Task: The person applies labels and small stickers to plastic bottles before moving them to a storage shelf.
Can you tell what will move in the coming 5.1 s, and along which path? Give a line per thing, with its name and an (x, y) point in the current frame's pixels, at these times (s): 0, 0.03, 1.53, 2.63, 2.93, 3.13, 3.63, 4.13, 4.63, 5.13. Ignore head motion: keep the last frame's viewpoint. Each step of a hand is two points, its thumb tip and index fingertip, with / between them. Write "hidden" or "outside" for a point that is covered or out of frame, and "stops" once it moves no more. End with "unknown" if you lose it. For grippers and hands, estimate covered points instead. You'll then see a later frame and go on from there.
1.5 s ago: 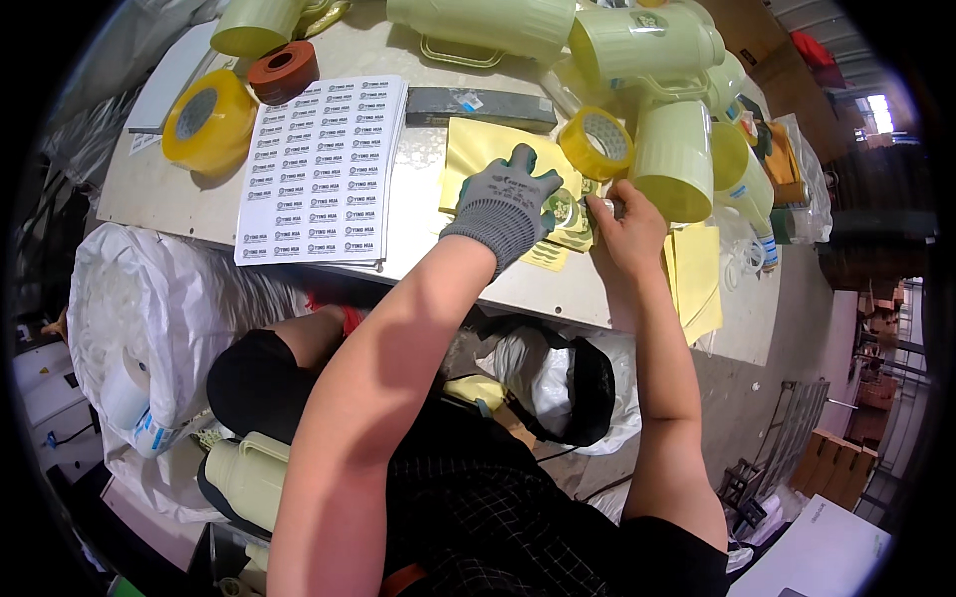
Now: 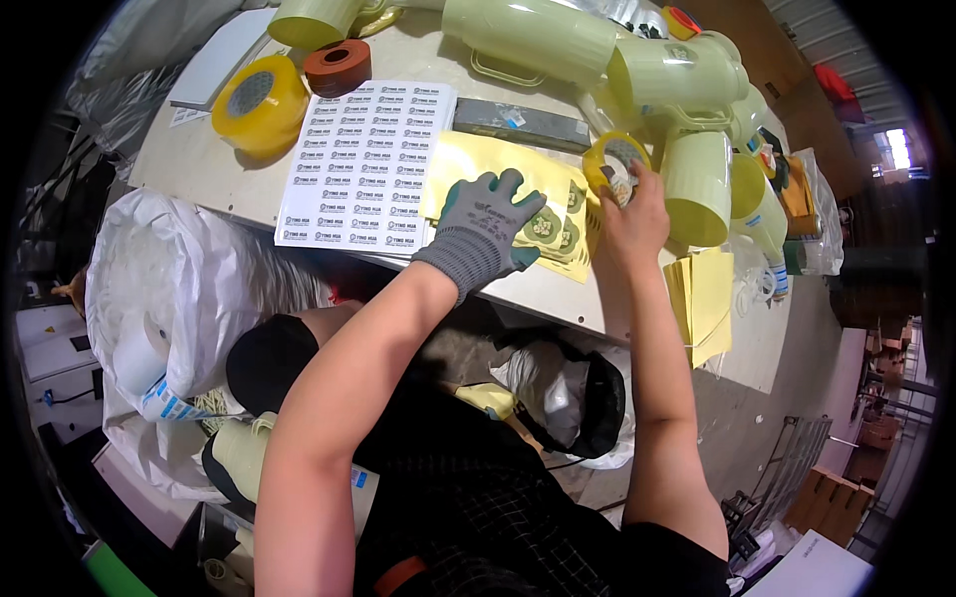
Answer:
pale green plastic thermos shell with handle: (243, 457) (243, 457) (243, 457) (243, 457) (281, 510) (292, 495) (283, 507) (282, 495) (324, 220) outside
small knife with tape-wrapped handle: (618, 182) (619, 183) (598, 209) (406, 349) (339, 399) (306, 448) (291, 462) (306, 463) (521, 220) (547, 224)
green flower-shaped sticker: (544, 227) (544, 227) (560, 226) (492, 320) (344, 440) (321, 488) (307, 500) (311, 482) hidden hidden
left hand: (528, 252)/(533, 195) (530, 252)/(533, 195) (555, 233)/(541, 192) (493, 369)/(490, 348) (378, 530)/(315, 523) (377, 518)/(322, 521) (365, 518)/(331, 525) (356, 520)/(337, 508) (356, 519)/(297, 525) (339, 471)/(307, 453)
right hand: (594, 190)/(622, 170) (596, 189)/(622, 170) (581, 201)/(606, 210) (488, 292)/(515, 292) (324, 425)/(355, 406) (302, 477)/(326, 447) (296, 494)/(298, 448) (321, 479)/(287, 438) (462, 223)/(480, 203) (537, 148)/(555, 116)

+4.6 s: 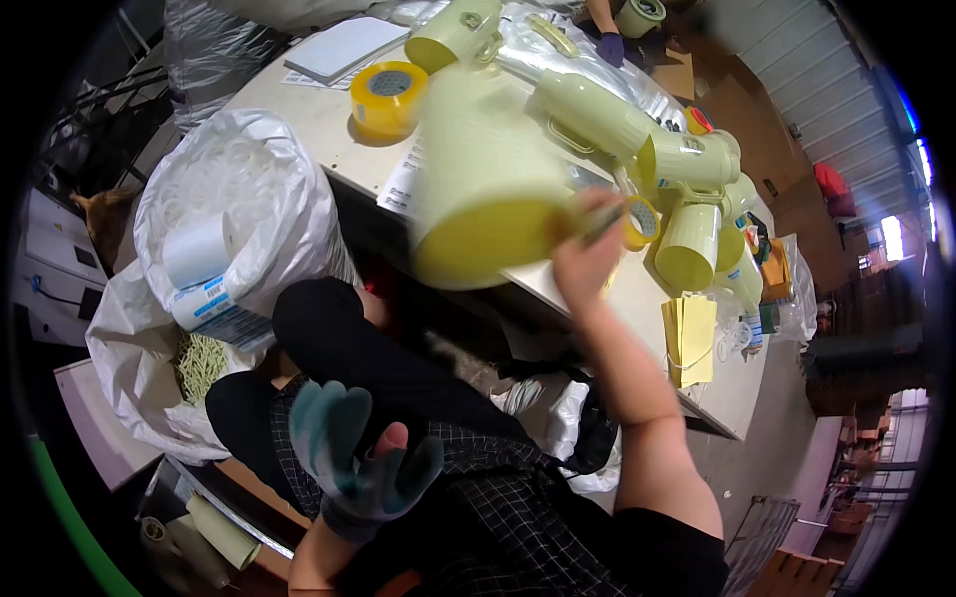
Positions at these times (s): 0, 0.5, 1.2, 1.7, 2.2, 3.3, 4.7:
pale green plastic thermos shell with handle: (485, 179) (660, 89) hidden hidden hidden hidden hidden
small knife with tape-wrapped handle: (600, 224) (602, 246) (603, 267) (577, 331) hidden hidden hidden
yellow sticker backing sheet: (567, 229) (567, 229) (564, 224) (513, 274) hidden hidden hidden
left hand: (416, 434)/(379, 404) (374, 416)/(357, 383) (388, 424)/(380, 392) (383, 417)/(381, 386) (388, 418)/(381, 390) (400, 396)/(390, 381) (412, 469)/(400, 482)
right hand: (561, 219)/(579, 207) (593, 202)/(609, 183) (594, 277)/(596, 252) (571, 322)/(561, 302) (552, 331)/(561, 321) (575, 323)/(582, 315) (438, 305)/(442, 289)

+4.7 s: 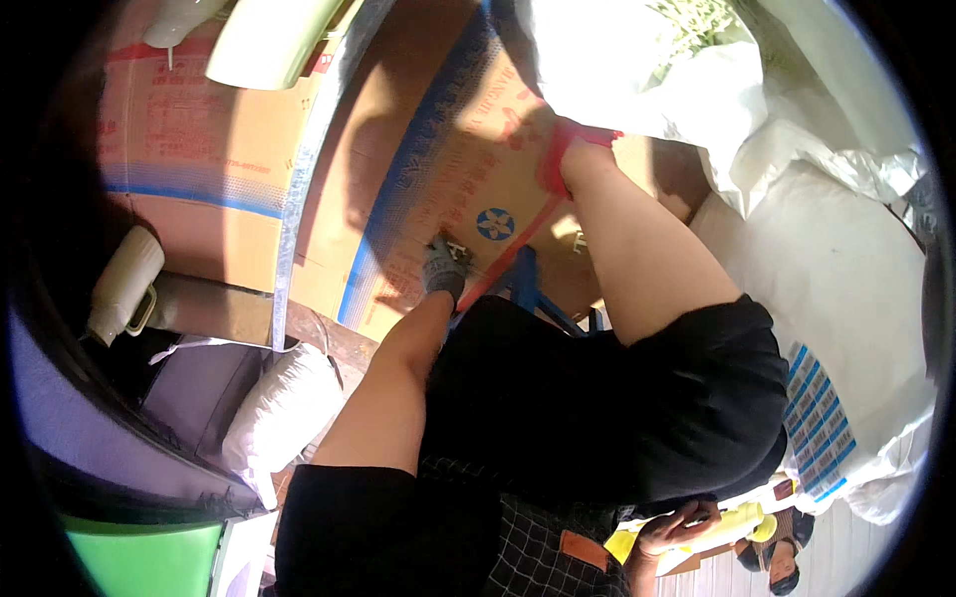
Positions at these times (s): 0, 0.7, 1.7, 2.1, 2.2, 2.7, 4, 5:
pale green plastic thermos shell with handle: (272, 33) (272, 33) (297, 5) outside hidden outside hidden outside
small knife with tape-wrapped handle: hidden hidden (689, 513) (699, 497) (698, 502) (687, 527) stops
translucent white plastic ring: hidden hidden hidden hidden hidden hidden (822, 510) (669, 556)
left hand: (466, 258)/(442, 234) (563, 243)/(567, 229) (365, 26)/(362, 21) outside (189, 22)/(189, 21) (561, 397)/(615, 378) unknown
right hand: (685, 506)/(693, 504) (672, 498)/(694, 486) (691, 510)/(693, 511) (697, 496)/(701, 508) (702, 495)/(711, 509) outside/(743, 555) (830, 493)/(841, 508) (689, 574)/(714, 580)

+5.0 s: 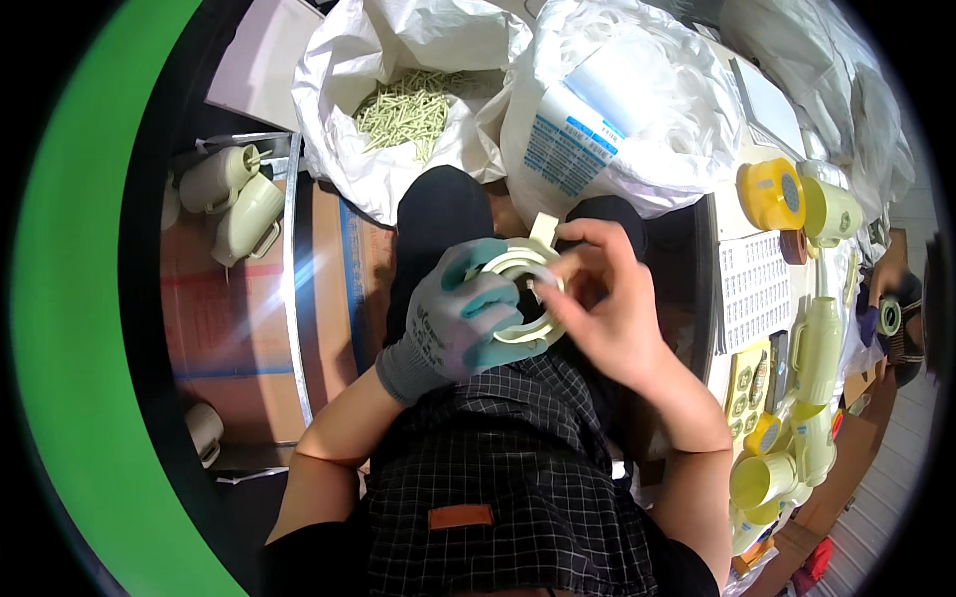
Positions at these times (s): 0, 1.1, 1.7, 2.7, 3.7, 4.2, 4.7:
pale green plastic thermos shell with handle: (515, 298) (506, 286) (513, 290) (518, 362) (546, 309) (501, 320) (508, 317)
left hand: (518, 335)/(513, 302) (508, 295)/(500, 267) (515, 280)/(522, 245) (585, 143)/(584, 129) (419, 284)/(396, 268) (463, 309)/(458, 299) (564, 314)/(603, 273)
right hand: (546, 277)/(549, 245) (521, 344)/(538, 315) (524, 350)/(555, 316) (606, 434)/(618, 342) (578, 412)/(630, 330) (595, 252)/(602, 236) (754, 367)/(760, 361)

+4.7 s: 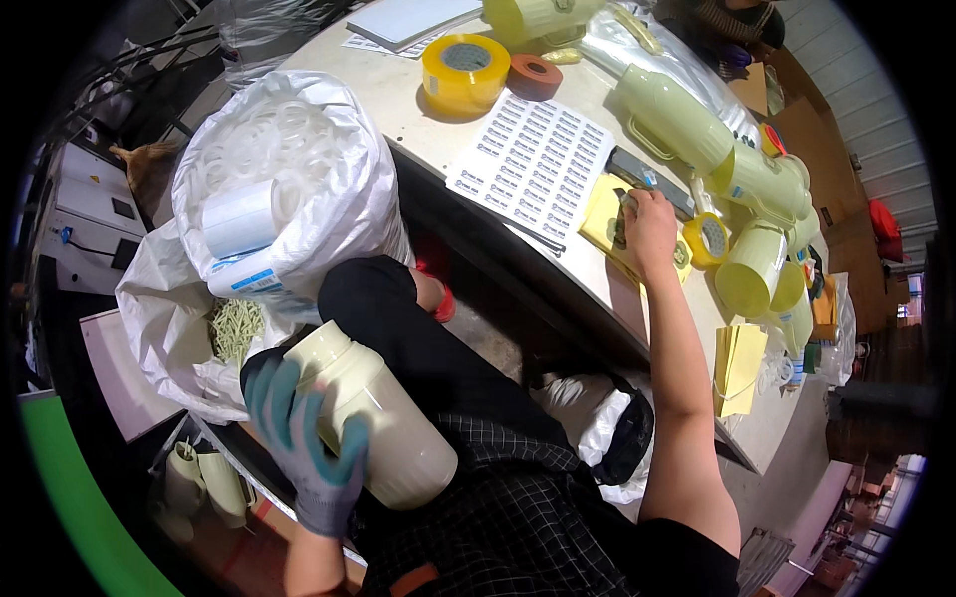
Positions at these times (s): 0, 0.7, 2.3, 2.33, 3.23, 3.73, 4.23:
pale green plastic thermos shell with handle: (373, 418) (390, 436) (386, 406) (386, 407) (382, 409) (386, 407) (365, 415)
small knife with tape-wrapped handle: (627, 206) (532, 153) (394, 374) (394, 376) (379, 374) (385, 373) (399, 372)
small clear brand logo label: hidden (516, 156) (372, 407) (372, 408) (359, 405) (368, 402) (344, 408)
left hand: (345, 419)/(319, 380) (507, 279)/(515, 221) (397, 458)/(367, 450) (397, 458)/(367, 450) (388, 458)/(350, 447) (396, 457)/(376, 438) (312, 392)/(283, 366)
right hand: (632, 205)/(633, 194) (515, 156)/(533, 160) (381, 402)/(406, 372) (380, 403)/(406, 373) (365, 399)/(392, 369) (373, 397)/(399, 364) (378, 393)/(399, 354)

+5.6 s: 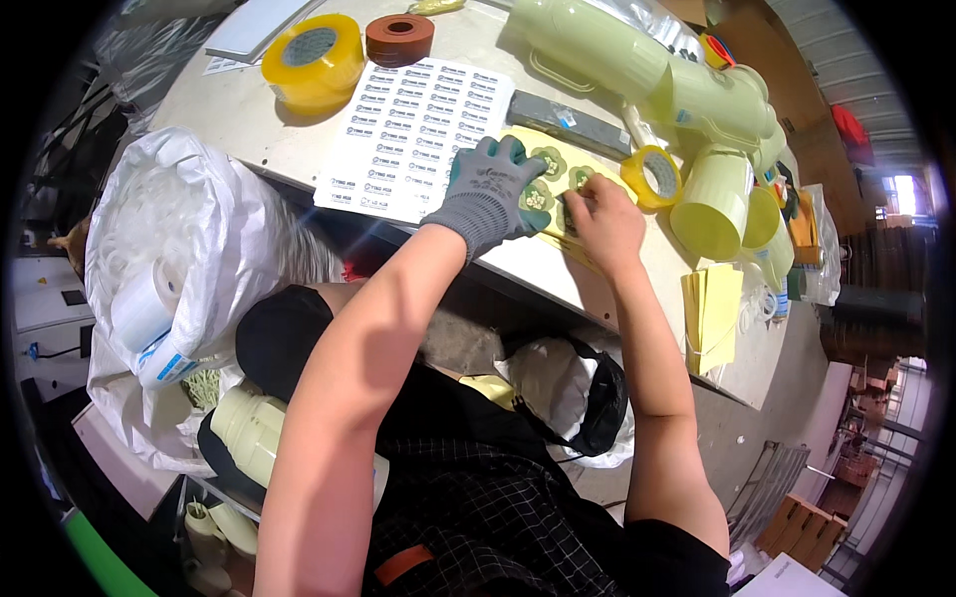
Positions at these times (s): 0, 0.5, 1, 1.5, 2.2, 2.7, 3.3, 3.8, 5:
pale green plastic thermos shell with handle: (261, 440) (261, 440) (292, 455) (311, 443) (316, 437) (314, 439) outside hidden hidden
small knife with tape-wrapped handle: (580, 200) (573, 209) (438, 335) (291, 477) (304, 457) (294, 463) hidden hidden (354, 426)
green flower-shaped sticker: (536, 197) (536, 205) (360, 384) (306, 490) (311, 471) (284, 484) hidden hidden hidden
left hand: (537, 219)/(540, 164) (536, 225)/(540, 163) (419, 490)/(381, 462) (377, 498)/(350, 501) (387, 492)/(349, 479) (344, 522)/(321, 508) (266, 464)/(231, 468) outside (243, 470)/(234, 443)
right hand: (569, 193)/(588, 198) (551, 212)/(584, 212) (376, 360)/(406, 354) (308, 468)/(341, 444) (311, 452)/(332, 416) (321, 451)/(307, 384) (332, 162)/(329, 133) (299, 103)/(282, 80) (316, 537)/(246, 486)

